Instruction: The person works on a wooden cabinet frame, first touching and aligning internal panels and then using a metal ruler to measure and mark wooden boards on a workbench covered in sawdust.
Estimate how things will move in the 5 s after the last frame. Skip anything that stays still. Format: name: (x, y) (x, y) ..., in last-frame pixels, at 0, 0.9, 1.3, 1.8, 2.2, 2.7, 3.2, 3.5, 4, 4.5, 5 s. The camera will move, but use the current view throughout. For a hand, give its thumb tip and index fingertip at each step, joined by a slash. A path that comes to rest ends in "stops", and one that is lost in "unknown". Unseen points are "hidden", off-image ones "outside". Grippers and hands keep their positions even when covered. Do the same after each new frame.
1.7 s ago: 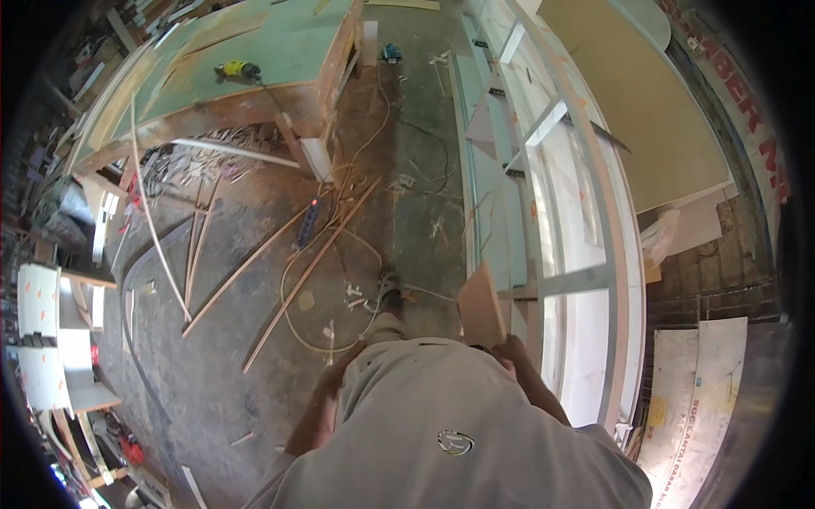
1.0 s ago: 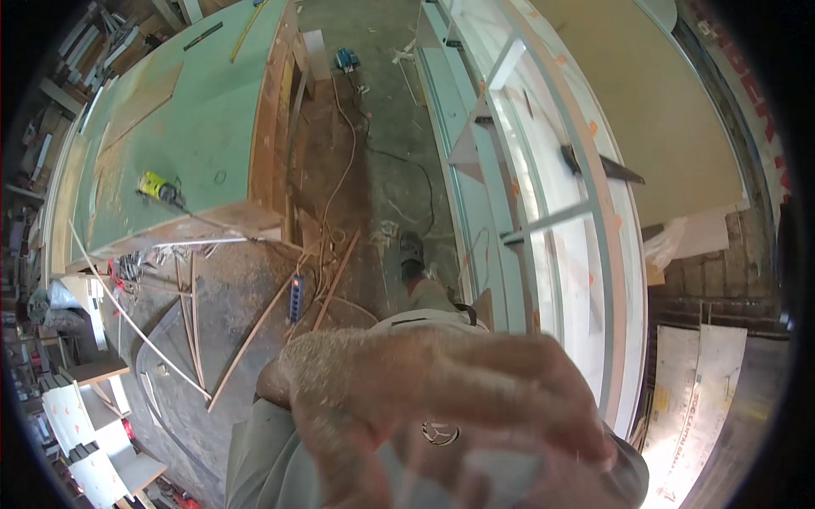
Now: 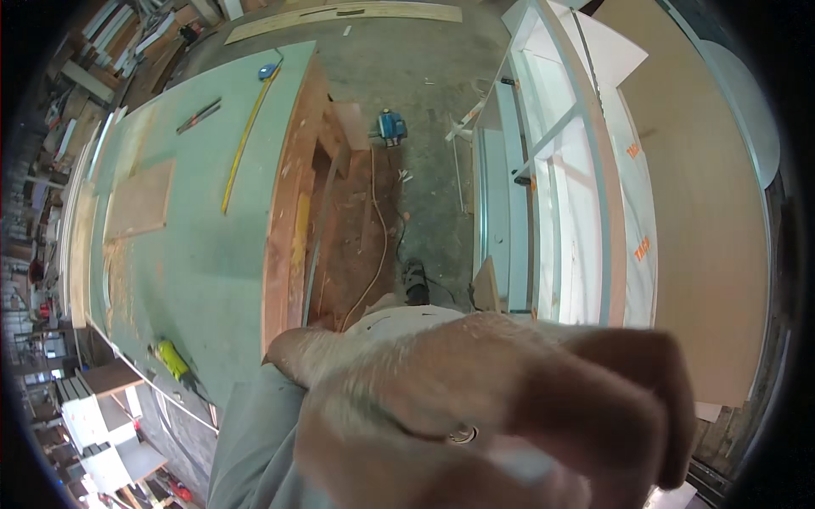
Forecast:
rectangular plywood panel: hidden hidden hidden hidden (366, 2) outside outside (251, 21) (254, 21) (245, 34) (217, 45)
left hand: outside (443, 17)/(435, 17) (383, 93)/(377, 105) (343, 18)/(341, 27) (319, 41)/(322, 48) (253, 8)/(260, 14) (221, 7)/(230, 11) (230, 22)/(238, 27) (233, 20)/(238, 27) (233, 37)/(243, 37) (209, 49)/(218, 50)

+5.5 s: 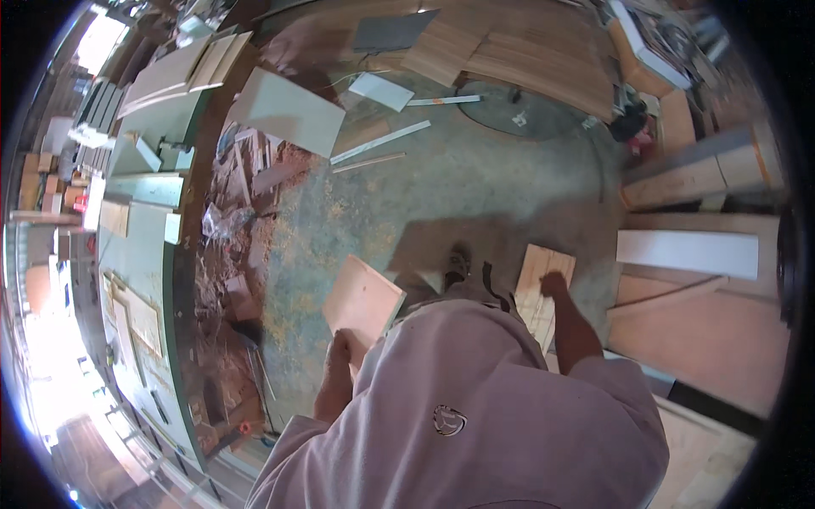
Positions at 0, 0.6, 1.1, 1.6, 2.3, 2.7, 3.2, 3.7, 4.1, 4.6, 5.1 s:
rectangular plywood panel: (363, 305) (381, 250) (436, 280) (427, 276) (430, 248) (395, 216) (334, 308) (249, 359) (188, 360) (162, 343) (167, 347)
long thin grey-white strip: (381, 141) (381, 141) (381, 141) (364, 148) (365, 106) (333, 116) (142, 239) (105, 175) (107, 189) (99, 200) (103, 196)
left hand: (339, 321)/(349, 331) (350, 262)/(356, 285) (395, 269)/(411, 299) (414, 255)/(432, 283) (416, 239)/(429, 264) (400, 228)/(406, 243) (349, 328)/(354, 311) (251, 370)/(260, 359) (187, 375)/(197, 364) (155, 366)/(169, 365) (158, 371)/(171, 375)
right hand: (537, 280)/(539, 285) (458, 142)/(460, 145) (425, 133)/(426, 133) (413, 137)/(408, 127) (414, 110)/(409, 100) (368, 104)/(368, 101) (190, 174)/(192, 168) (130, 179)/(133, 175) (123, 185)/(123, 180) (112, 198)/(113, 191) (116, 189)/(117, 183)

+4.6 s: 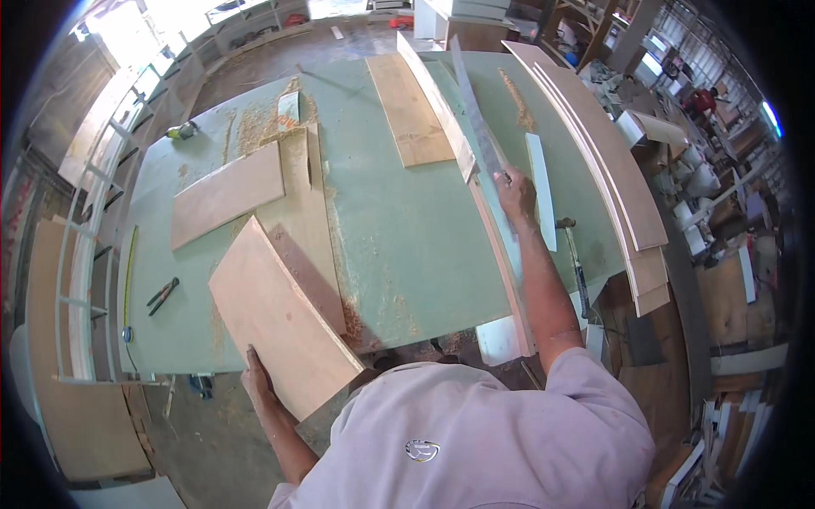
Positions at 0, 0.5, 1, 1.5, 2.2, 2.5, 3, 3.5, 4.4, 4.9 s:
rectangular plywood panel: (280, 321) (267, 306) (259, 305) (255, 283) stops
long thin grey-white strip: (479, 130) (469, 118) (459, 115) (439, 127) (443, 111) hidden hidden hidden hidden hidden
long narrow board with white face: (439, 102) (439, 102) (439, 102) (421, 113) (419, 109) (440, 113) (439, 114) (442, 119) (469, 177) (474, 180)
long yellowish plywood board: (407, 109) (407, 109) (407, 109) (407, 109) (407, 109) (407, 109) (408, 109) (409, 118) (430, 181) (433, 182)
left hand: (248, 346)/(261, 354) (230, 322)/(235, 335) (241, 315)/(222, 324) (451, 157)/(421, 161) (446, 173)/(435, 177) (475, 185)/(464, 181) (421, 162)/(405, 157) (420, 172)/(401, 153) (428, 216)/(407, 199) (433, 218)/(416, 189)
right hand: (497, 174)/(502, 166) (493, 156)/(499, 151) (476, 166)/(475, 161) (467, 171)/(466, 170) (461, 167)/(461, 165) (465, 154)/(465, 160) (460, 165)/(465, 163) (467, 174)/(469, 173) (508, 283)/(514, 283) (506, 285)/(515, 283)

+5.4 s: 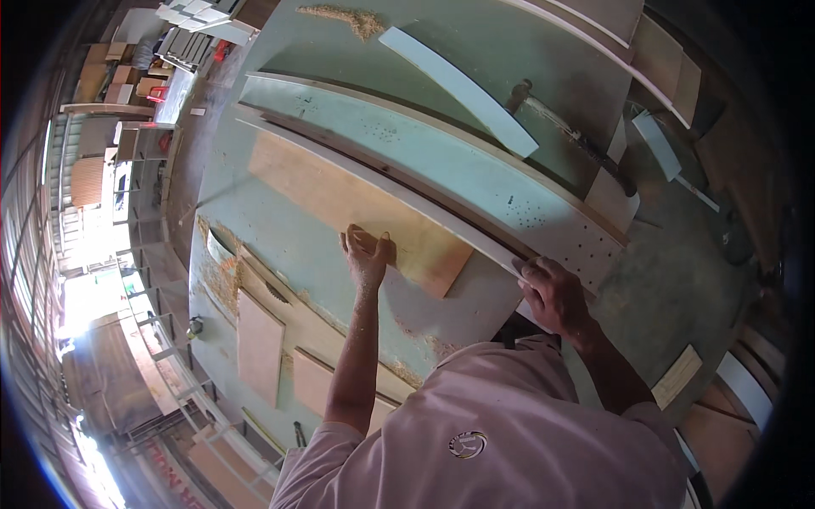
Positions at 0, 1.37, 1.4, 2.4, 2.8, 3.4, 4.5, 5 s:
rectangular plywood panel: (334, 388) (334, 388) (334, 388) (341, 386) (276, 348) (369, 287) (392, 272) (391, 266)
long narrow board with white face: (388, 185) (356, 177) (352, 180) (349, 186) stops
long yellowish plywood board: (357, 210) (315, 174) stops
left hand: (388, 237)/(350, 225) (340, 351)/(330, 353) (335, 369)/(329, 373) (354, 448)/(379, 444) (325, 425)/(332, 407) (350, 369)/(367, 357) (373, 358)/(380, 367) (366, 349)/(373, 359)
right hand: (526, 285)/(519, 263) (454, 284)/(446, 265) (438, 291)/(428, 274) (374, 407)/(378, 391) (302, 376)/(308, 363) (322, 268)/(336, 257) (384, 290)/(380, 277) (385, 278)/(378, 263)

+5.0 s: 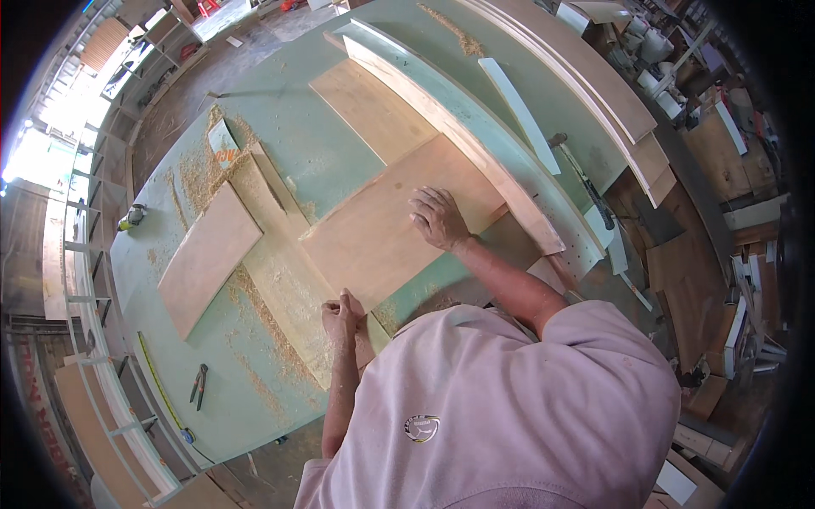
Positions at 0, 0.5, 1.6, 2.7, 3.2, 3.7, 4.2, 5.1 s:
rectangular plywood panel: (401, 223) (402, 219) (378, 213) (375, 205) (381, 213) (386, 211) (380, 207) (377, 201)
left hand: (344, 291)/(343, 307) (344, 282)/(341, 297) (340, 261)/(339, 272) (264, 440)/(270, 428) stops
right hand: (415, 216)/(414, 201) (418, 212)/(417, 199) (387, 226)/(384, 206) (386, 215)/(386, 195) (381, 221)/(382, 198) (388, 222)/(389, 199) (380, 215)/(381, 193) (378, 209)/(379, 187)

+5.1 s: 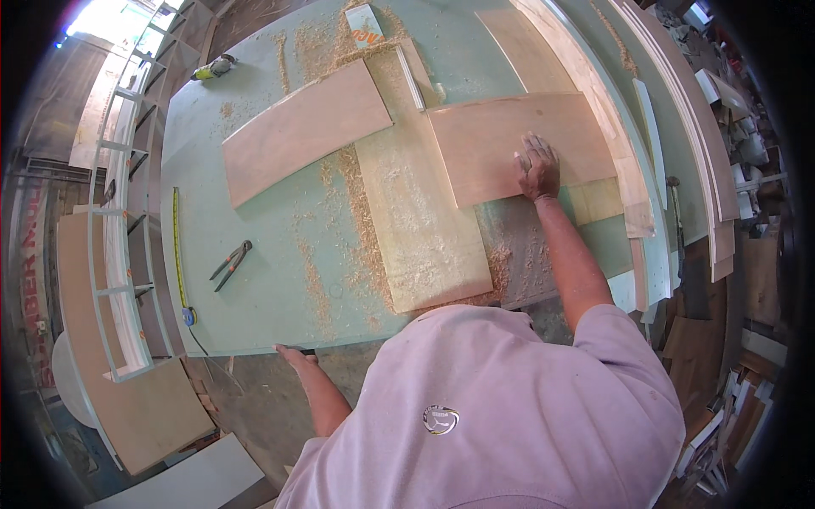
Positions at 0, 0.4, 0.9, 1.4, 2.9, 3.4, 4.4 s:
rectangular plywood panel: (522, 148) (521, 144) (521, 140) hidden (508, 113) (503, 101) (496, 84)

